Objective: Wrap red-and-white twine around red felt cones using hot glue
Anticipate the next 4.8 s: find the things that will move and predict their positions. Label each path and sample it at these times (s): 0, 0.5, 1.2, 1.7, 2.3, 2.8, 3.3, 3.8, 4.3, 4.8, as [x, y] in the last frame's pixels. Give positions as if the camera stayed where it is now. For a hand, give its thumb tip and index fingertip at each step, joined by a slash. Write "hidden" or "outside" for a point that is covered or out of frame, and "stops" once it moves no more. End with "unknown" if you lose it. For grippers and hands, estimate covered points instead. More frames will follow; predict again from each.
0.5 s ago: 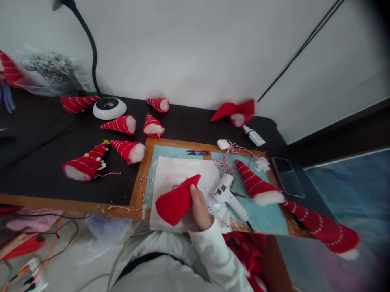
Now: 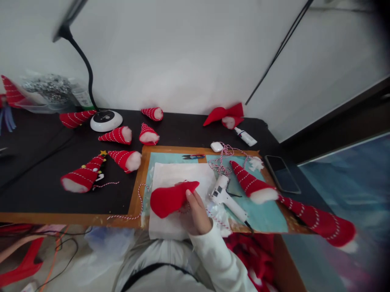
red felt cone: [172, 199] [177, 189] [156, 207] [169, 208] [171, 197] [184, 214] [177, 211] [178, 213] stops
white hot glue gun: [223, 195] [223, 195] [223, 195] [223, 192] [252, 185] [337, 147] [284, 189] [233, 229] [234, 231] hidden
right hand: [186, 190]/[177, 184] [183, 189]/[177, 177] [207, 185]/[200, 176] [230, 203]/[227, 190] [254, 196]/[253, 191] [299, 159]/[306, 159] unknown

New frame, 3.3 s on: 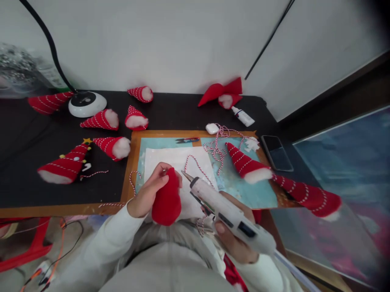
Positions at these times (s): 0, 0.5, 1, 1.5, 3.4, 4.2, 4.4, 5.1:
red felt cone: [167, 199] [167, 200] [167, 201] [167, 202] [145, 174] [151, 187] [146, 209] [155, 199]
white hot glue gun: [286, 167] [222, 212] [223, 213] hidden hidden [229, 195] [221, 178] [222, 168]
left hand: [169, 174]/[170, 175] [170, 177]/[173, 179] [169, 178]/[172, 180] [170, 179]/[173, 181] [170, 181]/[169, 178] [164, 186]/[162, 177] [129, 171]/[146, 172] [146, 167]/[156, 171]

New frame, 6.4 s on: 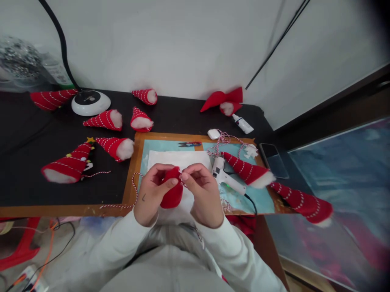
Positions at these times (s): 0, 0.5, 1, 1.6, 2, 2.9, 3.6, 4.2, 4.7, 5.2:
red felt cone: [172, 189] [171, 187] [173, 194] [181, 193] [177, 198] [199, 174] [255, 149] [350, 211] [190, 247] [195, 251]
red-and-white twine: [183, 180] [187, 184] [186, 184] [194, 195] [188, 201] [187, 166] [233, 176] hidden [179, 245] [181, 248]
left hand: [178, 177]/[173, 170] [182, 180]/[175, 174] [172, 178]/[166, 172] [169, 173]/[161, 169] [173, 173]/[165, 171] [186, 166]/[182, 166] [223, 194]/[216, 161] [163, 207]/[168, 198] [177, 229]/[171, 226] [183, 228]/[180, 225]
right hand: [180, 172]/[184, 175] [182, 171]/[186, 176] [189, 179]/[189, 180] [207, 186]/[203, 188] [197, 178]/[197, 176] [193, 167]/[193, 157] [239, 147]/[254, 124] unknown

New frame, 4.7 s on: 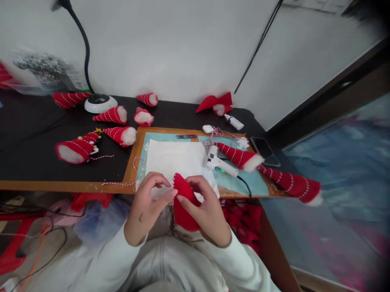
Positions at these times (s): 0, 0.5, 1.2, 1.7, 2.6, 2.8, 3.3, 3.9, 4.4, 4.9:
red felt cone: [185, 203] [190, 209] [192, 213] [192, 227] [183, 210] [183, 213] [185, 205] [187, 203] [189, 220] [188, 206]
red-and-white twine: [174, 191] [176, 199] [179, 192] [181, 194] [169, 187] [171, 190] [163, 182] [166, 185] [176, 202] [176, 190]
left hand: [173, 187]/[168, 187] [179, 188]/[176, 189] [179, 189]/[175, 193] [183, 195]/[181, 192] [181, 193]/[170, 188] [179, 199]/[177, 188] [175, 185]/[172, 184] [178, 189]/[177, 181] [177, 214]/[183, 198] [174, 193]/[174, 188]
right hand: [180, 194]/[183, 184] [191, 195]/[191, 189] [189, 201]/[186, 194] [193, 200]/[189, 197] [175, 216]/[186, 198] [183, 214]/[181, 203] [202, 222]/[199, 192] [206, 227]/[203, 191] [206, 208]/[184, 206] [194, 222]/[201, 198]

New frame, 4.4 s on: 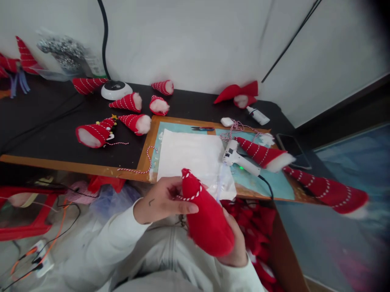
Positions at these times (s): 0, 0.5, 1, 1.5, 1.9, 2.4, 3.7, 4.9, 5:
red felt cone: [207, 217] [206, 201] [215, 194] [204, 205] [202, 195] [204, 203] [204, 194] [202, 198] [201, 192]
red-and-white twine: [193, 195] [193, 184] [193, 173] [192, 184] [191, 180] [192, 185] [199, 184] [195, 183] [194, 180]
left hand: [200, 209]/[203, 193] [195, 187]/[192, 181] [184, 176]/[176, 184] [193, 191]/[195, 182] [194, 186]/[194, 174] [200, 193]/[201, 181] [196, 180]/[194, 184] [195, 189]/[197, 181] [195, 186]/[195, 177]
right hand: [224, 206]/[199, 201] [211, 218]/[218, 195] [211, 207]/[228, 191] [227, 209]/[204, 193] [204, 214]/[218, 189] [231, 209]/[214, 187] [199, 210]/[212, 187] [227, 203]/[212, 190] [226, 213]/[222, 187]

